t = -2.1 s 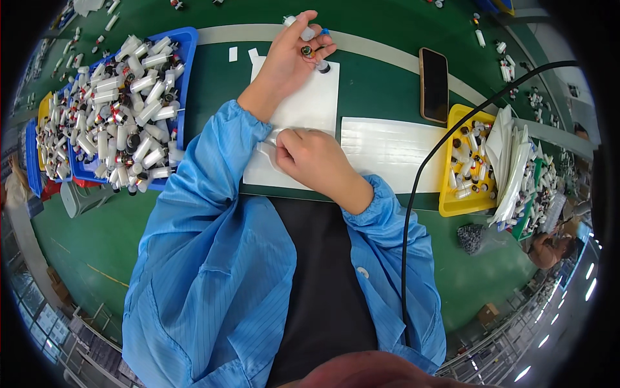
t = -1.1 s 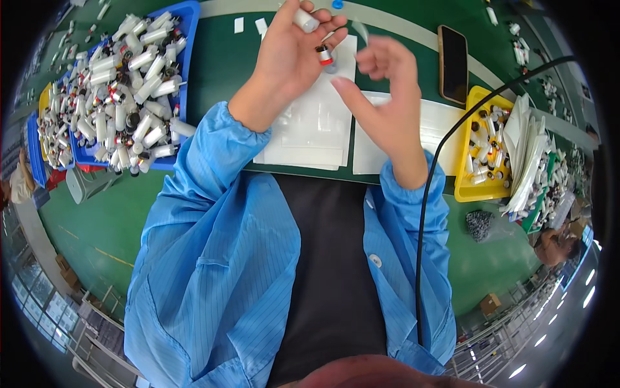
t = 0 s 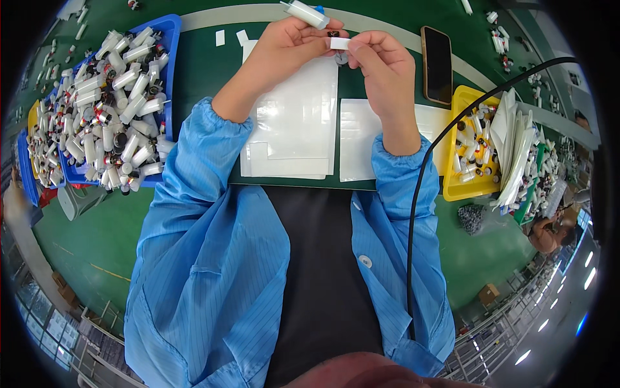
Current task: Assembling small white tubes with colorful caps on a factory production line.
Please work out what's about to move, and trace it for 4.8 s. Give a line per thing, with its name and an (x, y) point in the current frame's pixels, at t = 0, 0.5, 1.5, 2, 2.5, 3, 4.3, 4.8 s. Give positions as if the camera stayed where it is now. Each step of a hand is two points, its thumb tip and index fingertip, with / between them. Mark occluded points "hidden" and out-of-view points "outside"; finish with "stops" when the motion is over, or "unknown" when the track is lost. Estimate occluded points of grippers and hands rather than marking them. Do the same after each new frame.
white tube with wired cap: (307, 14) (312, 28) outside hidden hidden hidden hidden hidden
white tube with wired cap: hidden hidden hidden outside (290, 8) (316, 2) (305, 11) (315, 40)
small white sticker label: hidden hidden hidden hidden (292, 184) (364, 5) (336, 37) hidden
left hand: (329, 40)/(339, 24) (335, 50)/(344, 37) outside outside outside outside/(351, 1) (333, 35)/(343, 21) (349, 49)/(364, 26)
right hand: (352, 46)/(351, 41) (342, 47)/(347, 44) (294, 158)/(291, 135) (289, 171)/(288, 165) (298, 184)/(302, 179) (326, 47)/(363, 16) (349, 37)/(349, 33) (363, 43)/(359, 29)

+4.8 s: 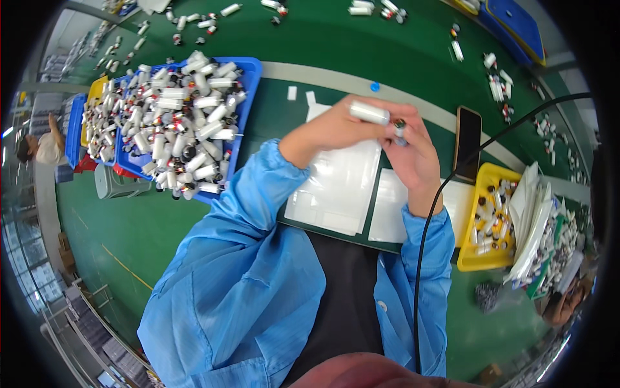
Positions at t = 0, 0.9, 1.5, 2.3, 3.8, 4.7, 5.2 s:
white tube with wired cap: (369, 113) (349, 39) hidden hidden hidden hidden hidden
white tube with wired cap: (360, 11) (347, 6) (350, 29) (354, 83) (377, 91) (384, 93) (355, 28)
left hand: (395, 128)/(409, 108) (347, 12)/(337, 1) (326, 40)/(351, 49) (342, 64)/(371, 80) (390, 111)/(402, 98) (402, 102)/(408, 83) (284, 4)/outside
right hand: (407, 123)/(405, 109) (350, 160)/(353, 154) (322, 219)/(322, 206) (357, 217)/(363, 202) (405, 118)/(407, 114) (419, 124)/(407, 108) (371, 132)/(376, 121)

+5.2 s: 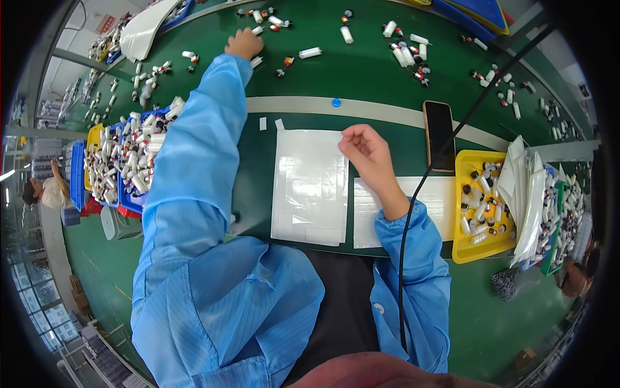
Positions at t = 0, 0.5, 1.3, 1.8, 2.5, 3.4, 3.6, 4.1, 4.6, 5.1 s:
white tube with wired cap: (256, 31) hidden hidden (337, 94) (344, 93) (351, 99) (354, 103) (352, 100) (335, 98) (340, 101)
small white sticker label: hidden hidden hidden (366, 101) (374, 102) (363, 116) (363, 118) (363, 120) (364, 111) (367, 115)
left hand: (256, 38)/(249, 34) (264, 15)/(292, 18) (318, 83)/(335, 93) (322, 87)/(353, 85) (356, 115)/(359, 92) (360, 119)/(366, 98) (360, 117)/(365, 98) (359, 123)/(368, 112) (354, 111)/(364, 101) (357, 117)/(366, 106)
right hand: (340, 145)/(344, 135) (318, 228)/(323, 219) (295, 230)/(298, 227) (347, 132)/(367, 112) (360, 127)/(375, 114) (372, 121)/(370, 116) (371, 120)/(370, 115) (368, 121)/(371, 118) (361, 129)/(368, 125) (365, 132)/(369, 130)

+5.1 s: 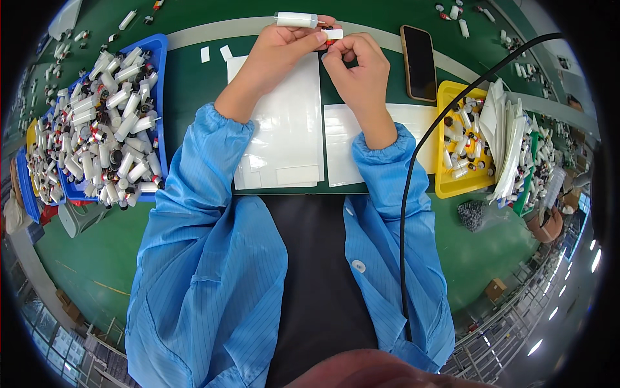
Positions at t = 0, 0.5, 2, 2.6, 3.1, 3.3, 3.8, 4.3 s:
white tube with wired cap: (296, 19) (296, 25) outside hidden hidden hidden hidden hidden
bunch of white tubes with caps: hidden hidden outside outside (92, 111) (94, 104) hidden hidden
left hand: (320, 35)/(330, 24) (327, 40)/(339, 32) outside outside (103, 125)/(92, 91) (104, 117)/(89, 80) outside outside
right hand: (331, 53)/(337, 51) (336, 45)/(332, 50) (309, 57)/(324, 65) (308, 54)/(321, 61) (315, 54)/(329, 61) (319, 55)/(332, 62) (315, 58)/(327, 63) (281, 89)/(284, 63)

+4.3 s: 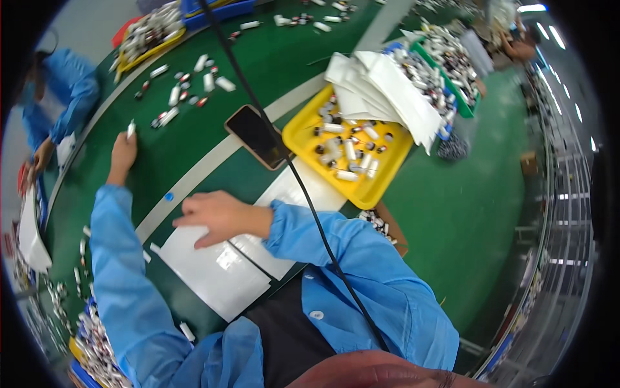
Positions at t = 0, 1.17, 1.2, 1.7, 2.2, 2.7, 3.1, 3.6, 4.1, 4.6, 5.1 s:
white tube with wired cap: (131, 130) (151, 200) (148, 202) (149, 198) (143, 202) (151, 199) (161, 192) (162, 196) (171, 192) (172, 195) (172, 216)
small white sticker label: hidden hidden hidden hidden (174, 237) (178, 185) (187, 177) (182, 190) (186, 201) (187, 199) hidden
left hand: (128, 135)/(124, 135) (151, 204)/(162, 196) (149, 205)/(160, 198) (144, 205)/(153, 195) (138, 208)/(151, 199) (159, 216)/(164, 192) (183, 208)/(175, 184) (180, 204)/(173, 184) (186, 202)/(179, 184) (186, 203)/(179, 185) (176, 212)/(165, 188)
right hand: (198, 245)/(186, 229) (211, 295)/(207, 290) (210, 295)/(205, 290) (206, 295)/(199, 286) (181, 247)/(184, 237) (189, 218)/(182, 198) (194, 206)/(191, 185) (191, 211)/(189, 195) (189, 199)/(190, 193) (189, 200)/(192, 194) (192, 199)/(183, 180)

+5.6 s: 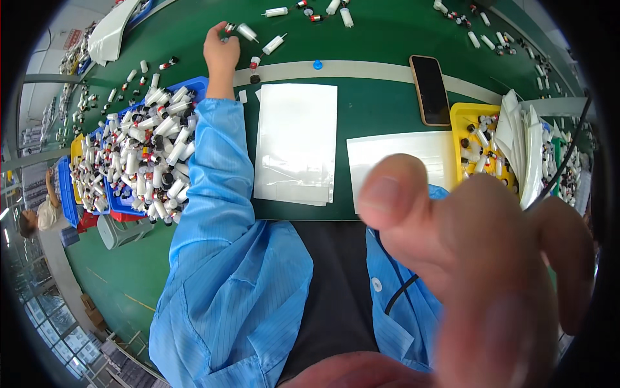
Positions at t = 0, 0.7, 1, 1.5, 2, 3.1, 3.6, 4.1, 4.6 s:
white tube with wired cap: (247, 32) (242, 21) hidden hidden hidden hidden hidden hidden (281, 45)
left hand: (235, 32)/(227, 22) (277, 14)/(274, 1) (269, 3)/outside (79, 127)/(99, 89) (42, 200)/(48, 149) (327, 8)/(320, 7) (158, 21)/(174, 11) unknown
right hand: (385, 286)/(359, 279) (382, 115)/(362, 92) (325, 163)/(323, 149) (319, 178)/(310, 160) unknown

